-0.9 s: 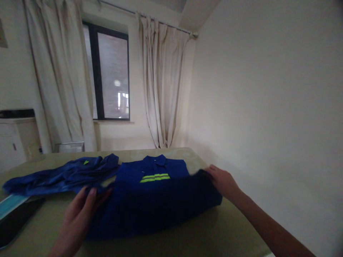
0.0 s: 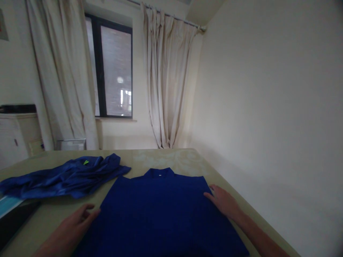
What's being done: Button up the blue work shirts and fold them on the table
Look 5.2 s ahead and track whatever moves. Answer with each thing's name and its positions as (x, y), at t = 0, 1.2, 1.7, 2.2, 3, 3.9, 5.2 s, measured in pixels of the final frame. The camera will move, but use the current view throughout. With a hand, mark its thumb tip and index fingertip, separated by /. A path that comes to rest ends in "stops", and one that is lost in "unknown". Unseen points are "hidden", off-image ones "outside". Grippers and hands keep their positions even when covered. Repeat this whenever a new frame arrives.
blue work shirt with reflective stripes: (160, 213) (157, 208) (180, 198) (190, 208) (185, 216) (190, 218) (199, 166)
blue work shirt with reflective stripes: (67, 178) (67, 178) (67, 178) (67, 178) (67, 178) (67, 178) (144, 217)
right hand: (204, 194)/(207, 192) (156, 212)/(156, 194) unknown

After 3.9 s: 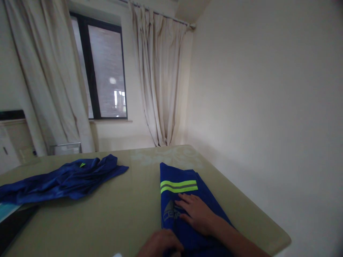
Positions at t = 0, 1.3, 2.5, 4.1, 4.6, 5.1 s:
blue work shirt with reflective stripes: (186, 208) (194, 160) stops
blue work shirt with reflective stripes: (65, 181) (140, 206) (148, 215) hidden (150, 200) (150, 196)
right hand: (177, 218)/(173, 204) (169, 182)/(167, 182) (205, 191)/(204, 180) unknown

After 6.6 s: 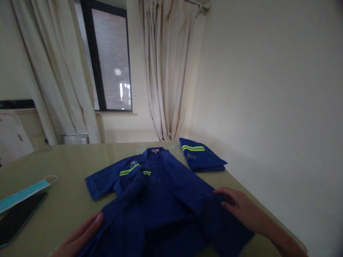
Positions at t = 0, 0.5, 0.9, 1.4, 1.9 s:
blue work shirt with reflective stripes: (158, 200) (158, 203) (154, 198) (150, 193) (144, 187)
right hand: (221, 203)/(212, 194) (225, 214)/(216, 207) (170, 210)/(165, 195) (171, 168)/(176, 159) (181, 151)/(182, 149)

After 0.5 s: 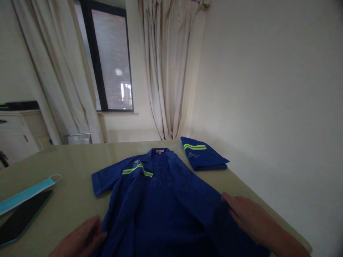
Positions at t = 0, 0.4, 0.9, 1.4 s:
blue work shirt with reflective stripes: (160, 201) (156, 196) (152, 191) (146, 186)
right hand: (227, 212)/(217, 205) (172, 208)/(166, 194) (173, 167)/(178, 158) (182, 150)/(183, 148)

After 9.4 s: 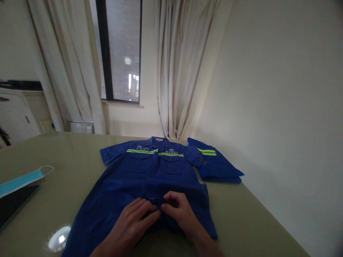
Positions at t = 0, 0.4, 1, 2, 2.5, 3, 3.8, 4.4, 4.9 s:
blue work shirt with reflective stripes: (151, 185) (150, 184) (151, 186) (151, 190) (150, 198) (155, 201) (158, 191) stops
left hand: (154, 217)/(161, 214) (155, 220)/(159, 216) (153, 216)/(160, 196) (158, 221)/(156, 225) (151, 239)/(154, 240) (148, 213)/(157, 208) (158, 209)/(162, 210) (158, 207)/(163, 209) (157, 204)/(162, 208)
right hand: (160, 205)/(162, 205) (163, 199)/(162, 206) (158, 210)/(162, 211) (159, 212)/(161, 215) outside/(165, 237) (149, 228)/(159, 213) (166, 202)/(165, 199) (165, 208)/(162, 209) (162, 200)/(158, 205)

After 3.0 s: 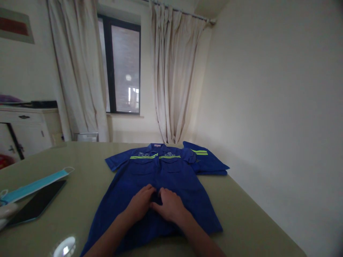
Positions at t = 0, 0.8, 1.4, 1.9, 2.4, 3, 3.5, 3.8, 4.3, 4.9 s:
blue work shirt with reflective stripes: (155, 189) (158, 182) (157, 183) (156, 182) (156, 183) (157, 182) (157, 185) (158, 188) stops
left hand: (150, 198)/(158, 195) (158, 195)/(161, 197) (158, 193)/(162, 195) (158, 191)/(161, 194) (157, 191)/(159, 192) (160, 187)/(157, 187) (155, 187)/(158, 190) (154, 202)/(157, 189) (153, 188)/(156, 187) (155, 184)/(159, 186)
right hand: (152, 206)/(159, 197) (164, 188)/(164, 187) (163, 193)/(161, 194) (161, 186)/(158, 191) (159, 190)/(159, 189) (161, 189)/(160, 190) (166, 190)/(162, 191) (160, 186)/(166, 189) (166, 183)/(163, 184) (161, 186)/(159, 185)

